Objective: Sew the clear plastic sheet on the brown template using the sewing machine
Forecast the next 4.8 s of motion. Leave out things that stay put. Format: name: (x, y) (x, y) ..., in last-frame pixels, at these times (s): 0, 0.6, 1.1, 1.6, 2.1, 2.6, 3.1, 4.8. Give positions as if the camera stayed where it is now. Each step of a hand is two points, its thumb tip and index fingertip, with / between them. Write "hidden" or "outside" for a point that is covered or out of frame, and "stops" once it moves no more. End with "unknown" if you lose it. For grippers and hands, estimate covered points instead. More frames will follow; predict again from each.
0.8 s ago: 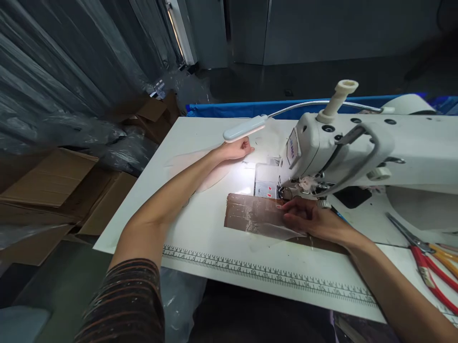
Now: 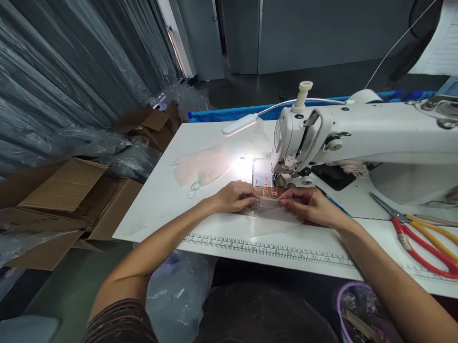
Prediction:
clear sheer sheet: (269, 212) (263, 201) (264, 199) (264, 202) (263, 202) (261, 202) (254, 199) hidden
stack of pale pink sheer pieces: (203, 166) (203, 166) (203, 166) (203, 166) (203, 166) (206, 166) (205, 166) (210, 196)
left hand: (260, 202)/(262, 204) (253, 181)/(248, 183) (250, 178)/(247, 180) (252, 179)/(249, 181) (252, 177)/(248, 181) (196, 161)/(194, 155) (193, 160)/(186, 156) (199, 170)/(209, 167)
right hand: (279, 204)/(278, 206) (280, 190)/(283, 196) (283, 185)/(283, 194) (275, 193)/(279, 194) (275, 197)/(277, 193) (278, 204)/(276, 198) (244, 213)/(239, 203) (243, 167)/(219, 169)

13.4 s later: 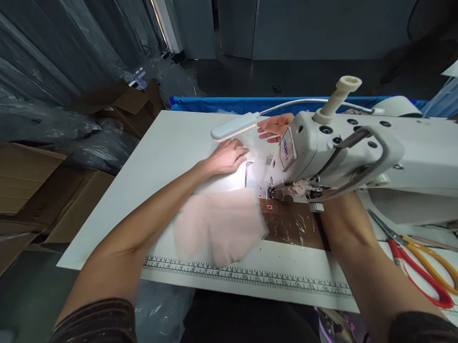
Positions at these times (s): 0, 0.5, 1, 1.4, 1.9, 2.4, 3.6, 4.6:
clear sheer sheet: (259, 167) (256, 178) (256, 178) (256, 178) (260, 184) (259, 193) (249, 203) (254, 230)
stack of pale pink sheer pieces: (218, 227) (220, 221) (216, 214) (193, 184) (190, 187) stops
blue thread snips: hidden (341, 231) (341, 231) (334, 219) (335, 225) (301, 217) (271, 201) (294, 253)
left hand: (244, 158)/(247, 154) (217, 201)/(211, 194) (212, 204)/(195, 203) (198, 173)/(194, 164) (262, 180)/(262, 182) (263, 200)/(261, 198) (231, 186)/(231, 192) (240, 255)/(234, 231)

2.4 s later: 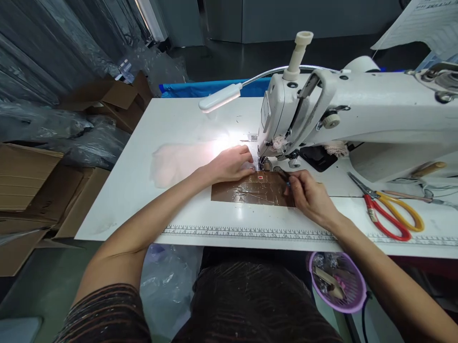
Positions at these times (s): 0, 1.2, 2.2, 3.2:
clear sheer sheet: (249, 164) (240, 173) (244, 192) (242, 187)
blue thread snips: (284, 176) (260, 172) (280, 210) (258, 189)
left hand: (253, 170)/(251, 169) (223, 160)/(223, 165) (233, 213)/(228, 197) (249, 190)/(242, 176)
right hand: (291, 180)/(287, 184) (259, 176)/(264, 172) (275, 211)/(272, 207) (256, 180)/(264, 199)

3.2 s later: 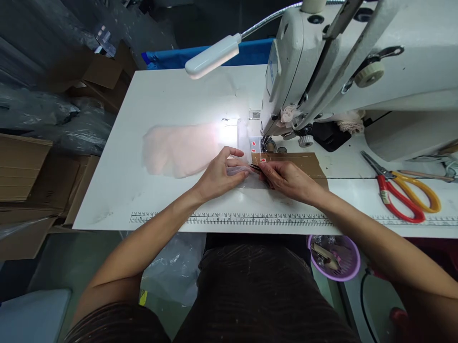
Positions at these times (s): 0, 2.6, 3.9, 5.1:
clear sheer sheet: (242, 171) (242, 153) (248, 160) (249, 154)
blue thread snips: (260, 172) (332, 171) stops
left hand: (250, 174)/(242, 160) (233, 128)/(241, 124) (258, 146)/(260, 145) (252, 150)/(258, 142)

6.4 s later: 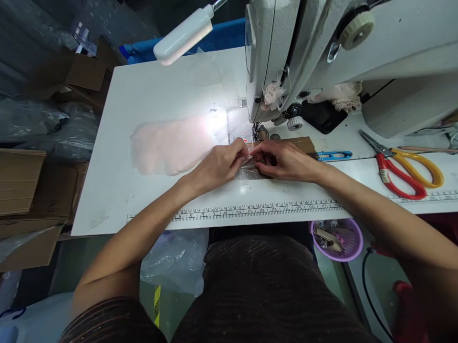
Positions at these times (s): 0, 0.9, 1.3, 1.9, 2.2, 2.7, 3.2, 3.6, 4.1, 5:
clear sheer sheet: (247, 160) (241, 157) (240, 157) (244, 157) (248, 164) (245, 164) (237, 168) (252, 169) (233, 158) (245, 162)
left hand: (242, 158)/(246, 159) (246, 160)/(246, 147) (246, 160)/(246, 148) (250, 160)/(254, 160) (251, 171)/(253, 173) (243, 177)/(235, 177) (241, 200)/(234, 194) (261, 181)/(259, 159) (240, 154)/(229, 146) (254, 171)/(247, 166)
right hand: (258, 166)/(251, 162) (252, 160)/(254, 163) (251, 160)/(255, 163) (257, 153)/(259, 157) (279, 156)/(281, 154) (270, 173)/(272, 175) (274, 140)/(276, 153) (277, 147)/(279, 157) (239, 173)/(247, 168) (260, 160)/(267, 169)

